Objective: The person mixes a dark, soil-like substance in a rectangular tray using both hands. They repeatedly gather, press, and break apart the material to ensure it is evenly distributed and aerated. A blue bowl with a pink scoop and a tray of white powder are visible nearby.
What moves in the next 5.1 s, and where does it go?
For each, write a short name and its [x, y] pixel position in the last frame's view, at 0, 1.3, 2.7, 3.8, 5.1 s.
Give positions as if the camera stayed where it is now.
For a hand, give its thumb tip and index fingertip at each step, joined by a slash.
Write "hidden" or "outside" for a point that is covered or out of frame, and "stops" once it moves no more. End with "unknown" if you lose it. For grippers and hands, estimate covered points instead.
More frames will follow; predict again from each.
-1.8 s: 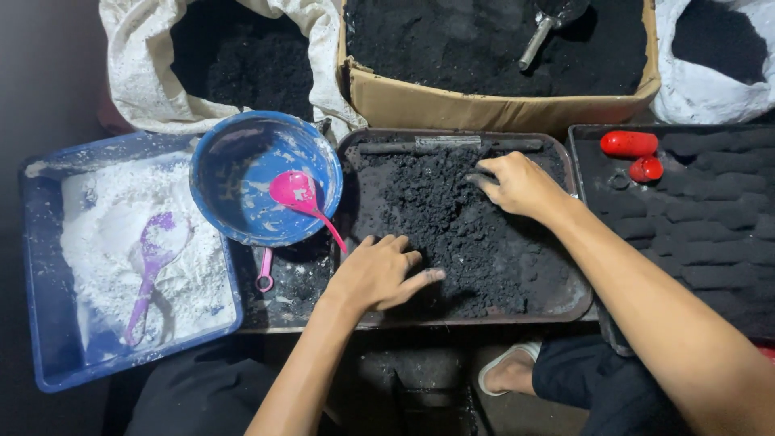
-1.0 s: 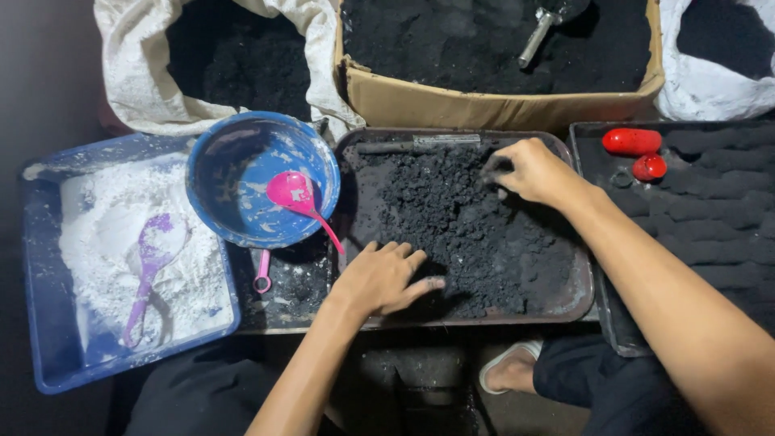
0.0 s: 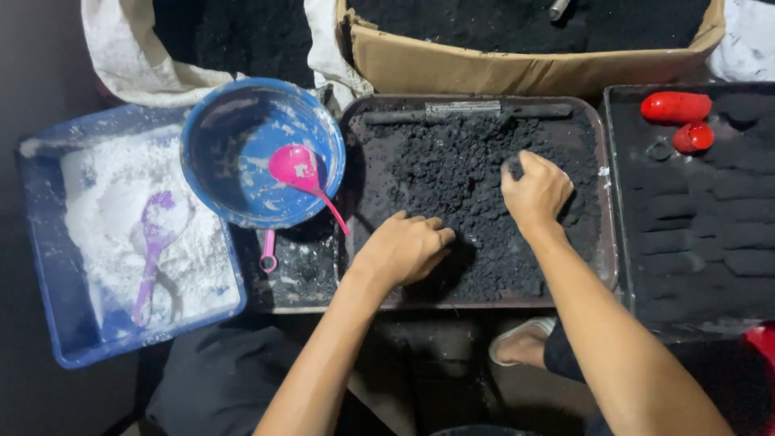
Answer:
left hand: [445, 255]/[446, 238] [435, 247]/[446, 227] [431, 246]/[436, 228] [436, 261]/[438, 242] [445, 264]/[453, 243]
right hand: [509, 169]/[522, 177] [538, 185]/[558, 160] [517, 206]/[511, 182] [456, 170]/[455, 165] [468, 188]/[489, 177]

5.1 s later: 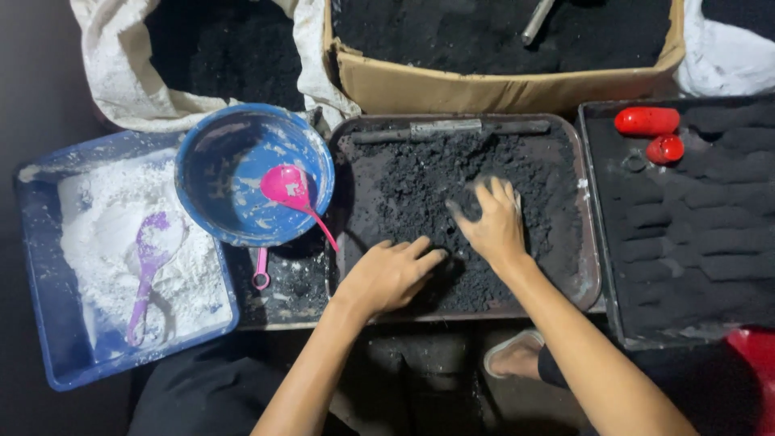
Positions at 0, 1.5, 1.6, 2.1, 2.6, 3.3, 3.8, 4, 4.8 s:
left hand: [429, 278]/[437, 257] [456, 294]/[464, 276] [452, 292]/[462, 270] [448, 280]/[482, 237] [440, 212]/[414, 168] [414, 163]/[387, 148] [451, 163]/[415, 143] [452, 167]/[419, 147] [461, 209]/[459, 196]
right hand: [451, 204]/[470, 193] [463, 193]/[472, 192] [454, 190]/[463, 199] [448, 193]/[459, 204] [457, 166]/[492, 146] [475, 173]/[475, 167] [476, 166]/[490, 144] [468, 169]/[478, 147] [460, 207]/[459, 193]

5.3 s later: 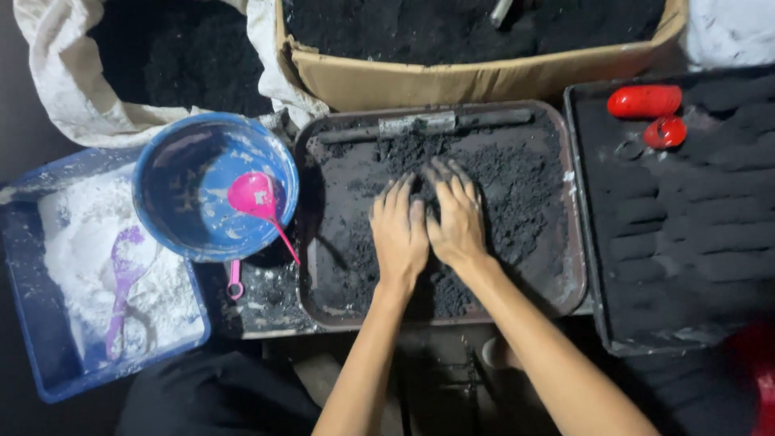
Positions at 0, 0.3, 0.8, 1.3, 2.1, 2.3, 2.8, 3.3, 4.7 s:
pile of dark crumbly mixture: [436, 218] [437, 209] [436, 212] [442, 224] [439, 220] [438, 220] [445, 220] [449, 218] [456, 206]
left hand: [417, 201]/[412, 178] [419, 191]/[417, 194] [384, 181]/[395, 214] [418, 222]/[413, 205] [418, 224]/[419, 207] [421, 205]/[405, 194] [427, 191]/[414, 179] [446, 189]/[434, 170] [466, 170]/[477, 155]
right hand: [418, 206]/[426, 181] [421, 193]/[426, 194] [413, 192]/[423, 195] [428, 234]/[433, 208] [433, 229]/[434, 209] [433, 203]/[440, 201] [451, 201]/[453, 204] [460, 243]/[477, 229] [472, 211]/[475, 206]

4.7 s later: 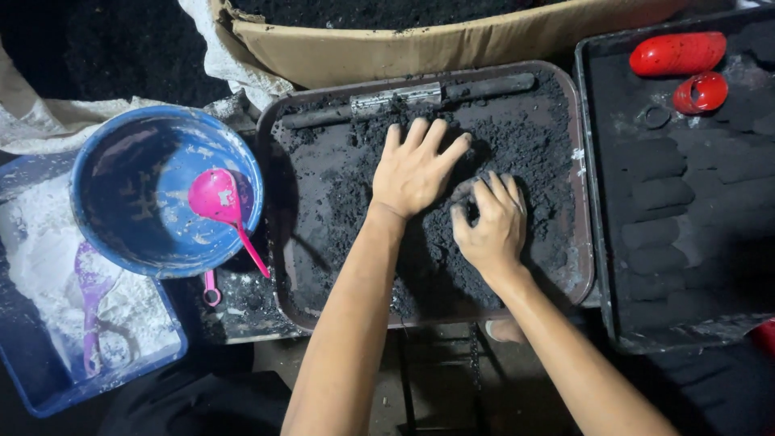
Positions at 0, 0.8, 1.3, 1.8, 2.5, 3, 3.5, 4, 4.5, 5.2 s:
left hand: [453, 158]/[465, 138] [389, 222]/[373, 184] [462, 224]/[457, 175] [468, 187]/[465, 132] [482, 196]/[491, 154] [491, 190]/[504, 147] [450, 205]/[465, 147] [365, 145]/[343, 106] [374, 130]/[363, 77] [401, 177]/[394, 131]
right hand: [461, 204]/[464, 200] [465, 197]/[471, 193] [490, 189]/[492, 180] [491, 185]/[495, 172] [494, 189]/[483, 186] [489, 184]/[485, 181] [478, 183]/[481, 185] [476, 184]/[476, 188] [460, 191]/[468, 192] [456, 192]/[465, 196]

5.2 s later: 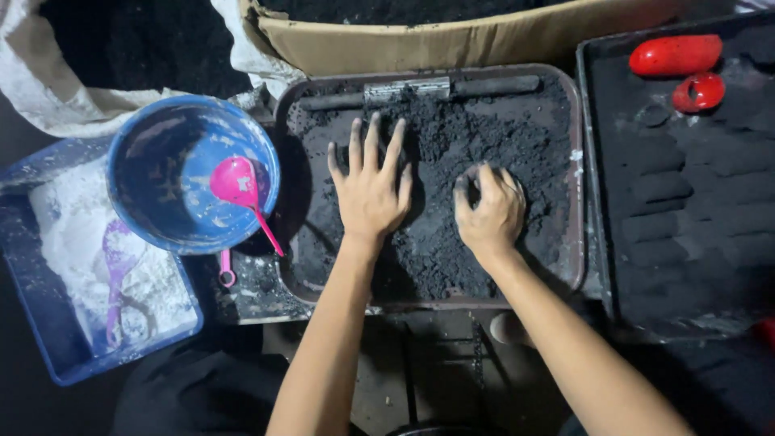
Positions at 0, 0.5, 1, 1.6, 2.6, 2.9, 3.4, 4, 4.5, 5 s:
pile of dark crumbly mixture: [436, 194] [437, 192] [440, 196] [441, 199] [400, 199] [398, 209] [409, 202] [414, 197] [401, 206] [402, 205]
left hand: [410, 165]/[403, 120] [395, 134]/[375, 88] [431, 185]/[430, 140] [414, 173]/[419, 125] [363, 229]/[357, 210] [381, 242]/[379, 218] [387, 248]/[386, 228] [390, 255]/[398, 223] [369, 222]/[340, 160] [359, 198]/[358, 191]
right hand: [461, 180]/[470, 184] [464, 179]/[471, 184] [462, 181]/[472, 179] [462, 182]/[468, 185] [448, 183]/[487, 157] [401, 215]/[371, 155] [410, 205]/[408, 159] [410, 207]/[436, 186] [414, 151]/[429, 140] [415, 198]/[414, 193]

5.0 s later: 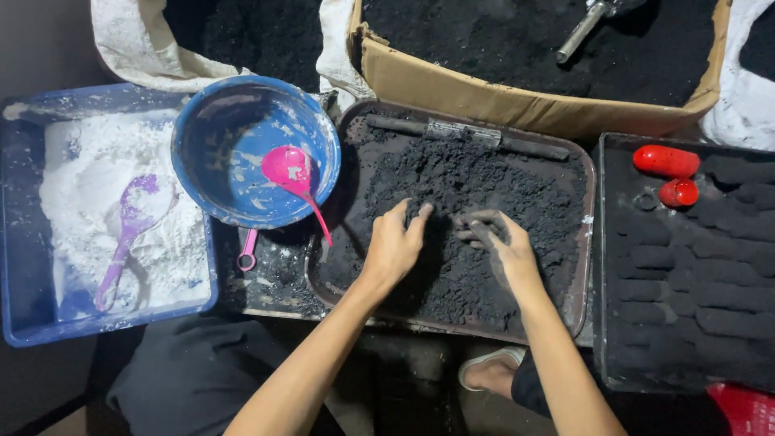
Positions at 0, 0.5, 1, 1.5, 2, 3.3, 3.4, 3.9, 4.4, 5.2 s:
left hand: [431, 207]/[416, 203] [452, 188]/[441, 201] [469, 226]/[467, 213] [476, 244]/[470, 211] [461, 247]/[456, 217] [455, 247]/[451, 211] [455, 253]/[454, 210] [448, 250]/[461, 207] [443, 243]/[444, 222] [422, 207]/[381, 167]
right hand: [468, 221]/[466, 217] [444, 235]/[473, 194] [490, 214]/[508, 207] [487, 236]/[499, 229] [476, 234]/[499, 216] [459, 225]/[461, 241] [454, 222]/[463, 231] [457, 242]/[465, 231] [455, 228]/[455, 212] [515, 205]/[557, 185]

